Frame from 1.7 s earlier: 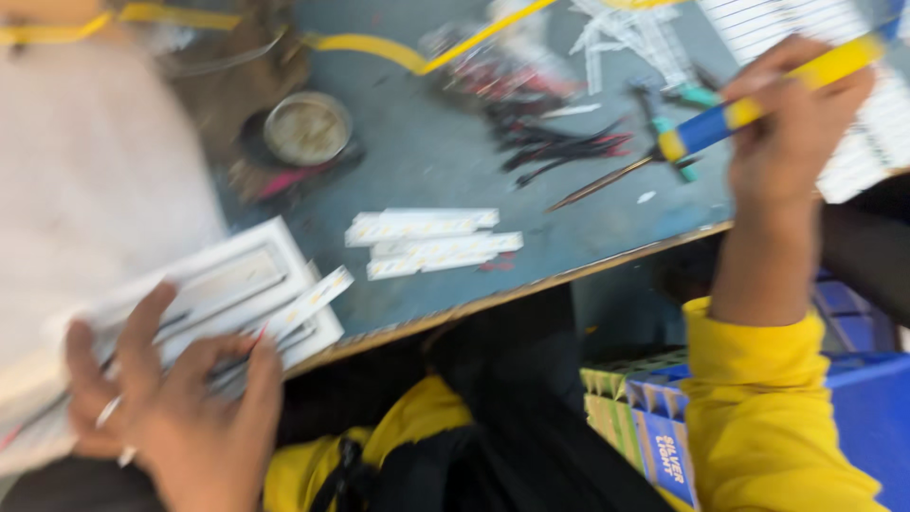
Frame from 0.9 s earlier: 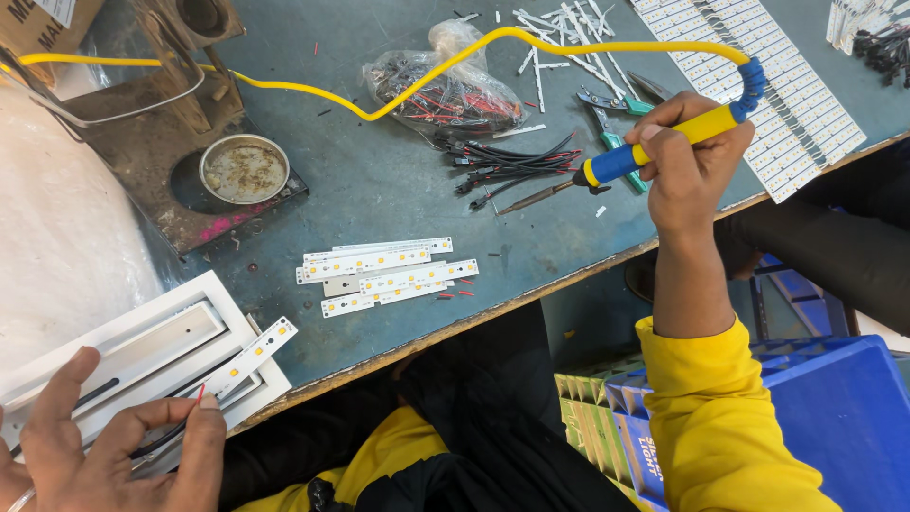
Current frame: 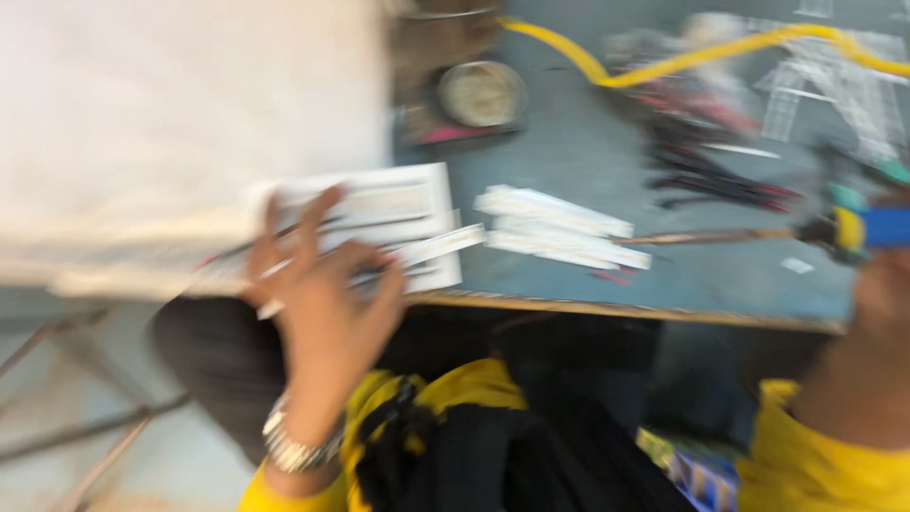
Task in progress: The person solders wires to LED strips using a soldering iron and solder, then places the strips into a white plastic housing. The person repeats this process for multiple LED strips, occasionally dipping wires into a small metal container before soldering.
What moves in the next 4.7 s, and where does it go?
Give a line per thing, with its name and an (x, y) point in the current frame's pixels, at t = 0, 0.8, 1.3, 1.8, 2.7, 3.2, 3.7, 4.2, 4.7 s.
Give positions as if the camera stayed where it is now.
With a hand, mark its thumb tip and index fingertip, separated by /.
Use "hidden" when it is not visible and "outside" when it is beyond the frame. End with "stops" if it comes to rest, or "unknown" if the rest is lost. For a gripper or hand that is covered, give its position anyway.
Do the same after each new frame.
yellow and blue soldering iron: (884, 228) (584, 274) (598, 268) (583, 263) (598, 257) (591, 244) (585, 240) stops
right hand: (890, 223)/(897, 208) (630, 266)/(616, 247) (649, 259)/(634, 246) (633, 251)/(635, 245) (657, 244)/(653, 235) (643, 222)/(638, 227) (634, 216)/(618, 227) (631, 212)/(616, 216) (628, 211)/(612, 218)

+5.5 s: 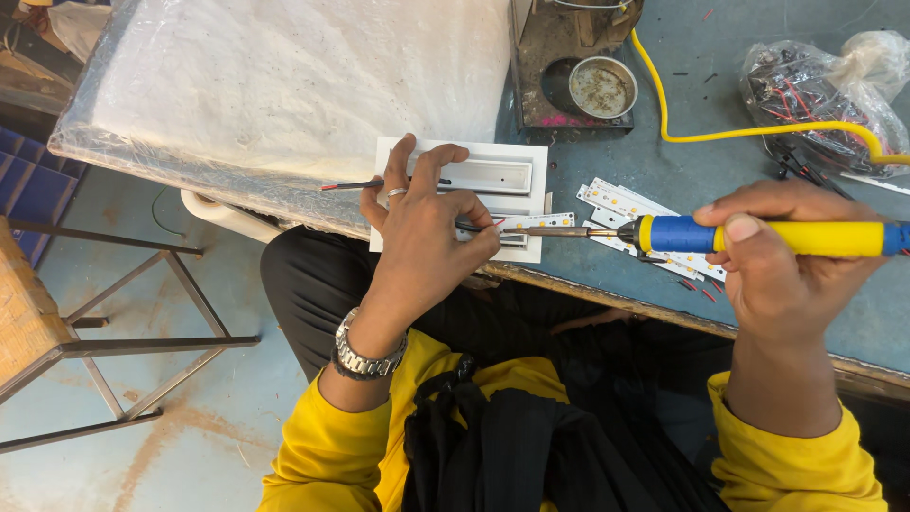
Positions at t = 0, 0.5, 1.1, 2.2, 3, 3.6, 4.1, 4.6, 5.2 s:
yellow and blue soldering iron: (687, 235) (691, 248) (691, 244) (852, 123) (695, 160) (607, 185) (721, 167) (613, 167) (610, 168)
white LED strip: (519, 223) (519, 224) (519, 224) (523, 232) (519, 202) (475, 231) (513, 228) (511, 230) (506, 239)
black cable with red and black leads: (471, 228) (471, 227) (472, 228) (472, 238) (465, 241) (468, 239) (470, 238) (499, 228) (466, 248)
left hand: (490, 242)/(478, 237) (490, 240)/(478, 239) (493, 242)/(479, 239) (499, 243)/(486, 242) (495, 232)/(487, 228) (463, 218)/(453, 223) (498, 236)/(480, 240) (503, 233)/(499, 227) (495, 249)/(485, 245)
right hand: (740, 214)/(726, 216) (752, 238)/(758, 233) (751, 228)/(744, 235) (878, 220)/(893, 159) (622, 241)/(663, 221) (513, 248)/(545, 230) (573, 236)/(649, 209) (535, 239)/(568, 208) (535, 244)/(565, 213)

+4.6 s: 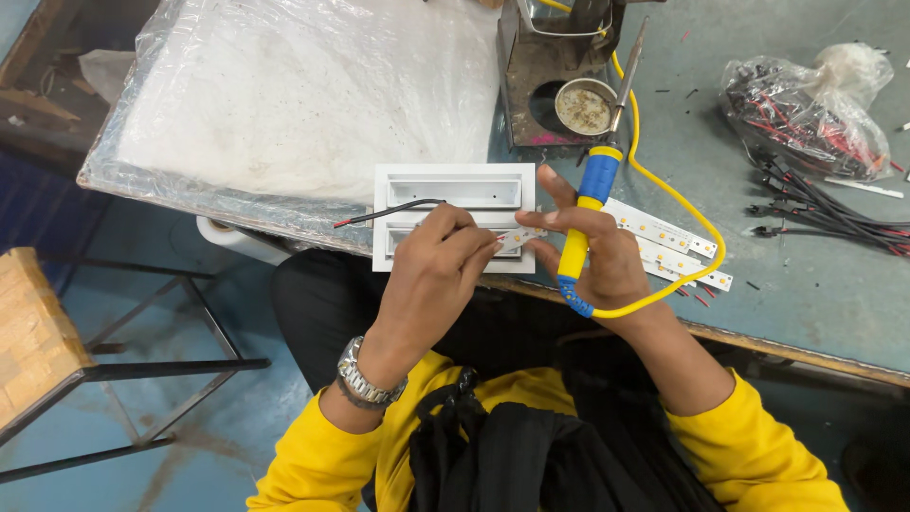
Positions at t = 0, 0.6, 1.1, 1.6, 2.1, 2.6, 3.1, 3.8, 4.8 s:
yellow and blue soldering iron: (597, 181) (595, 181) (595, 184) (591, 185) (585, 187) (704, 232) (728, 318) (652, 294) (651, 304)
black cable with red and black leads: (492, 242) (464, 258) (465, 255) stops
left hand: (496, 246)/(492, 241) (490, 262)/(481, 258) (489, 265)/(479, 262) (489, 261)/(477, 259) (487, 261)/(474, 256) (485, 258)/(474, 258) (486, 259)/(473, 259) stops
right hand: (528, 251)/(555, 220) (529, 256)/(554, 225) (526, 258)/(549, 230) (529, 258)/(546, 230) (527, 259)/(544, 233) (707, 284)/(715, 249) (789, 341)/(774, 328) (684, 299)/(680, 284) (677, 316)/(673, 296)

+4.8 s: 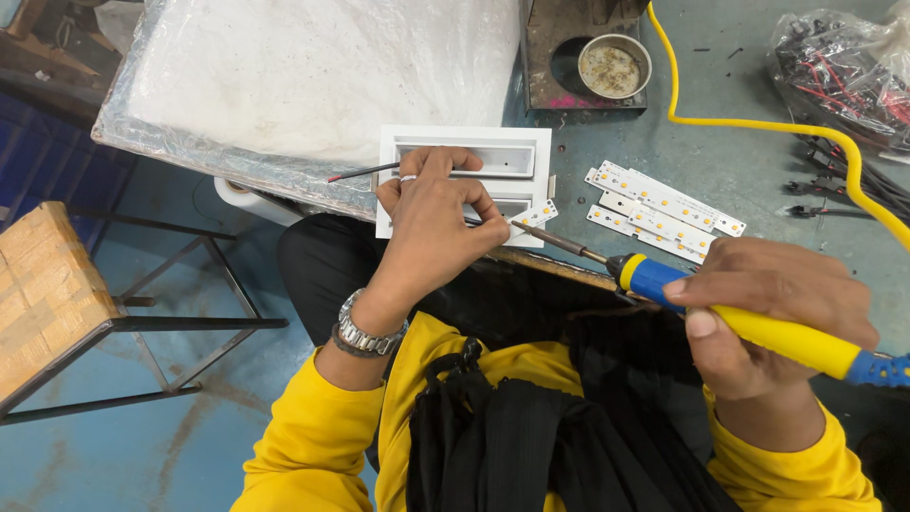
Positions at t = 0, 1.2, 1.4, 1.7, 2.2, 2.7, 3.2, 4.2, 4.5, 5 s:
yellow and blue soldering iron: (663, 283) (888, 109) outside outside (872, 73) (871, 12) outside hidden hidden hidden
white LED strip: (518, 225) (517, 229) (518, 231) (519, 233) (458, 295) stops
black cable with red and black leads: (378, 168) (378, 168) (378, 168) (378, 168) (378, 168) (381, 165) (509, 172) (519, 142) (507, 133) (519, 147)
black cable with red and black leads: (473, 220) (476, 228) (475, 227) (472, 229) (428, 227) (431, 267) stops
left hand: (499, 234)/(486, 228) (499, 234)/(486, 232) (500, 236)/(487, 232) (499, 241)/(486, 240) (452, 242)/(429, 236) (383, 174)/(368, 145) (516, 188)/(526, 163) (515, 149)/(526, 142) (507, 143)/(511, 137) (512, 156)/(517, 155)
right hand: (690, 298)/(688, 276) outside/(908, 152) outside outside (894, 159)/(862, 141) (879, 128)/(855, 111) outside (749, 5)/outside (547, 353)/(533, 351) (483, 225)/(484, 198)

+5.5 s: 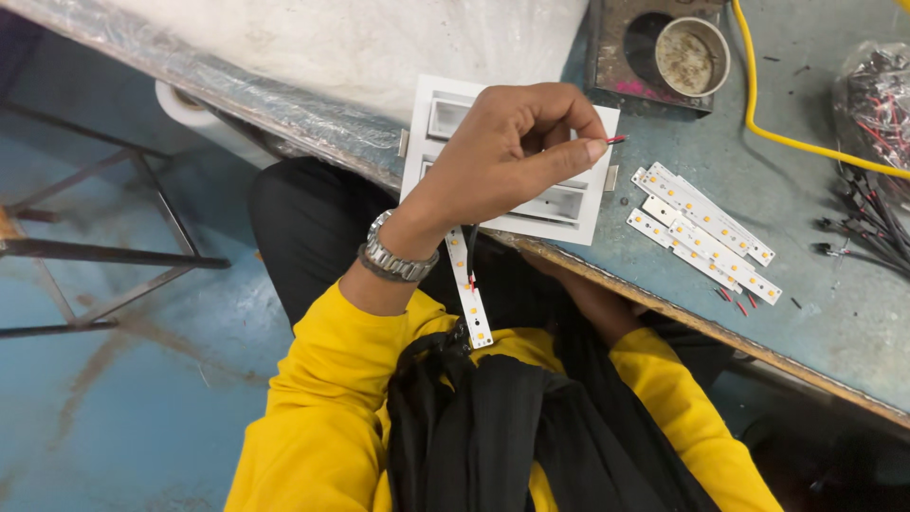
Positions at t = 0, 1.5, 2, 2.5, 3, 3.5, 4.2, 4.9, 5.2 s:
black cable with red and black leads: (604, 142) (606, 162) (604, 179) (600, 195) (602, 196) (597, 196) (610, 185) (604, 181) (597, 191)
left hand: (597, 152)/(589, 154) (595, 166)/(593, 167) (590, 181)/(579, 178) (588, 198)/(583, 197) (599, 205)/(591, 198) (595, 200)/(588, 192) (604, 193)/(632, 161) (601, 189)/(594, 181) (601, 199)/(590, 190)
right hand: (504, 207)/(508, 175) (503, 223)/(509, 185) (512, 305)/(502, 296) (640, 220)/(675, 181) (619, 202)/(656, 155) (620, 192)/(651, 149) (686, 175)/(739, 116) (649, 223)/(687, 179) (632, 228)/(656, 165)

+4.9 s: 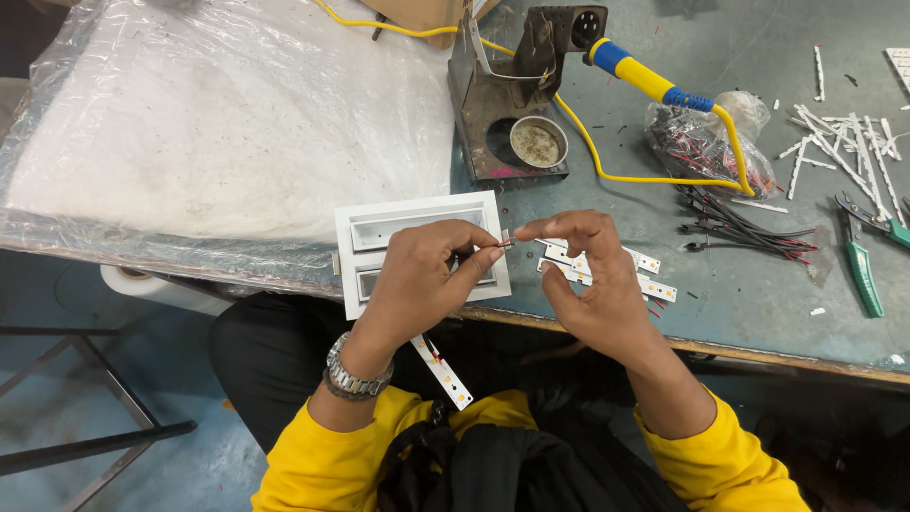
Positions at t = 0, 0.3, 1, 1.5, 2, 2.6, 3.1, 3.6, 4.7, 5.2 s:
small round metal tin: (537, 142) (537, 142) (540, 140) (541, 215) (533, 214) (530, 215) (523, 219) stops
left hand: (497, 252)/(492, 248) (500, 259)/(492, 255) (486, 242)/(483, 239) (489, 249)/(475, 254) stops
right hand: (546, 267)/(552, 229) (536, 274)/(530, 224) (528, 174)/(557, 89) (527, 259)/(592, 172) (518, 257)/(582, 181) (515, 256)/(575, 185) (513, 258)/(561, 194) (511, 257)/(556, 199) (509, 257)/(546, 212) (514, 253)/(552, 206)

